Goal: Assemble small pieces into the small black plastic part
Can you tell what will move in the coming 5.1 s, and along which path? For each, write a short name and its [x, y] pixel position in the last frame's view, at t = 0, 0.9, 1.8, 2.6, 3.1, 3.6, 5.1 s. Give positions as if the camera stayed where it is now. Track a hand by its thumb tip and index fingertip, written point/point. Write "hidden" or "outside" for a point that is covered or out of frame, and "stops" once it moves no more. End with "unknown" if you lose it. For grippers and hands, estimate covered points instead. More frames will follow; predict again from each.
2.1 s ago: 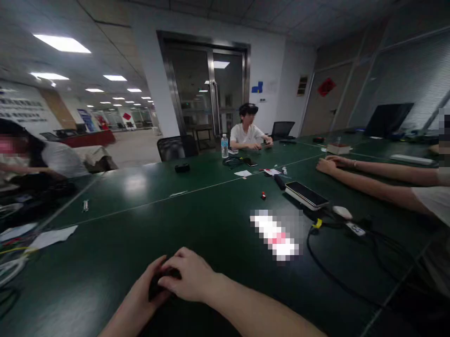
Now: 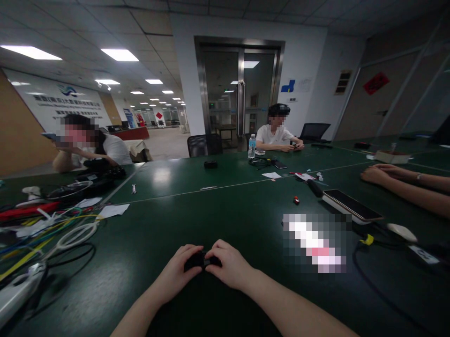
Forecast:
small metallic piece: hidden [210, 250] [226, 227] [232, 222] [232, 222] [218, 234] [207, 261]
right hand: [208, 270]/[204, 262] [211, 253]/[208, 250] [228, 226]/[226, 224] [233, 222]/[233, 220] [232, 223]/[232, 222] [219, 238]/[218, 229] [210, 266]/[202, 261]

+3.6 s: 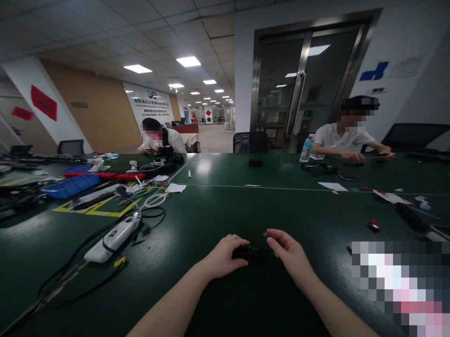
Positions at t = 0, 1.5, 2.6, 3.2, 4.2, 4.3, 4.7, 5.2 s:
small metallic piece: [266, 235] [253, 258] [253, 257] [254, 255] [254, 256] [254, 256] hidden hidden
right hand: [267, 239]/[266, 230] [256, 263]/[248, 255] [256, 267]/[251, 249] [257, 263]/[252, 246] [256, 262]/[251, 255] stops

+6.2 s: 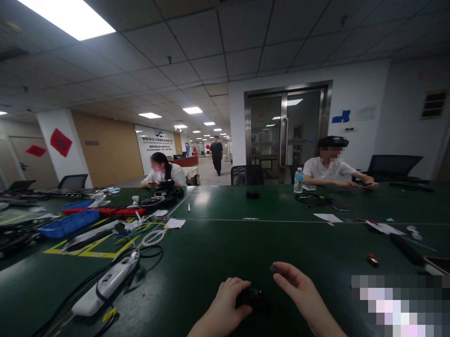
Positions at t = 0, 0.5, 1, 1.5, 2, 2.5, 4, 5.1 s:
small metallic piece: [273, 269] [287, 261] [293, 259] [296, 259] [296, 260] [289, 261] [257, 299] [256, 301]
right hand: [276, 273]/[271, 265] [290, 262]/[289, 259] [294, 259]/[294, 257] [297, 259]/[295, 258] [297, 259]/[296, 256] [291, 260]/[289, 259] [261, 306]/[254, 297] [259, 305]/[251, 298]

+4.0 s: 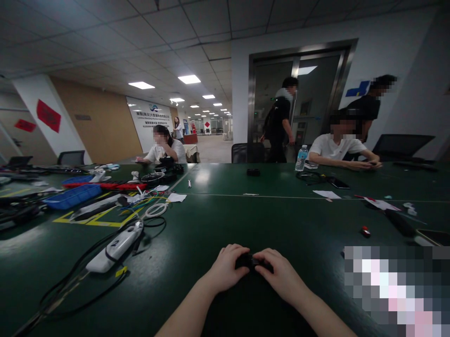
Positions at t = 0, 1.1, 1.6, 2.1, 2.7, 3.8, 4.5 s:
right hand: [258, 267]/[252, 261] [257, 267]/[249, 261] [256, 270]/[250, 264] [256, 269]/[250, 264] [257, 271]/[251, 265] [260, 272]/[255, 251] [261, 274]/[255, 253]

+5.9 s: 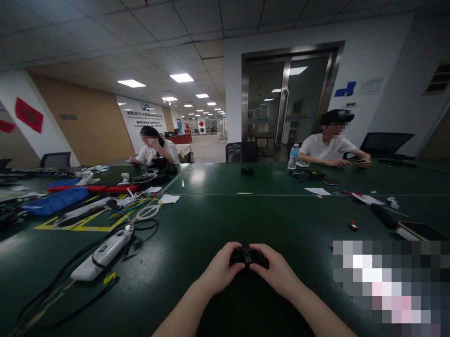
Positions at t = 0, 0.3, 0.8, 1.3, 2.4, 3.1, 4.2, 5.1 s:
right hand: [254, 265]/[249, 247] [253, 265]/[247, 247] [253, 269]/[249, 252] [251, 268]/[245, 255] [249, 273]/[246, 263] [250, 270]/[246, 263] [250, 269]/[247, 264] [254, 255]/[251, 251]

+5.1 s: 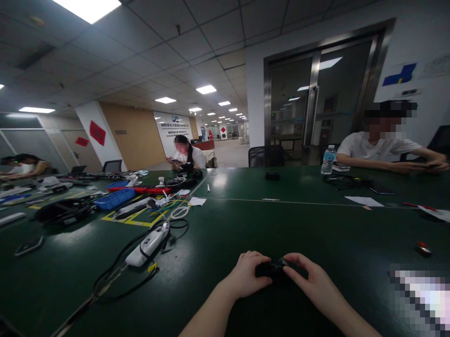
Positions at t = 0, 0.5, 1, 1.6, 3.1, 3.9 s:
small metallic piece: [283, 262] [289, 253] [302, 244] [316, 239] [304, 245] [289, 253]
right hand: [286, 268]/[281, 262] [293, 258]/[287, 248] [306, 247]/[301, 239] [321, 240]/[315, 236] [307, 247]/[305, 242] [292, 261]/[291, 249]

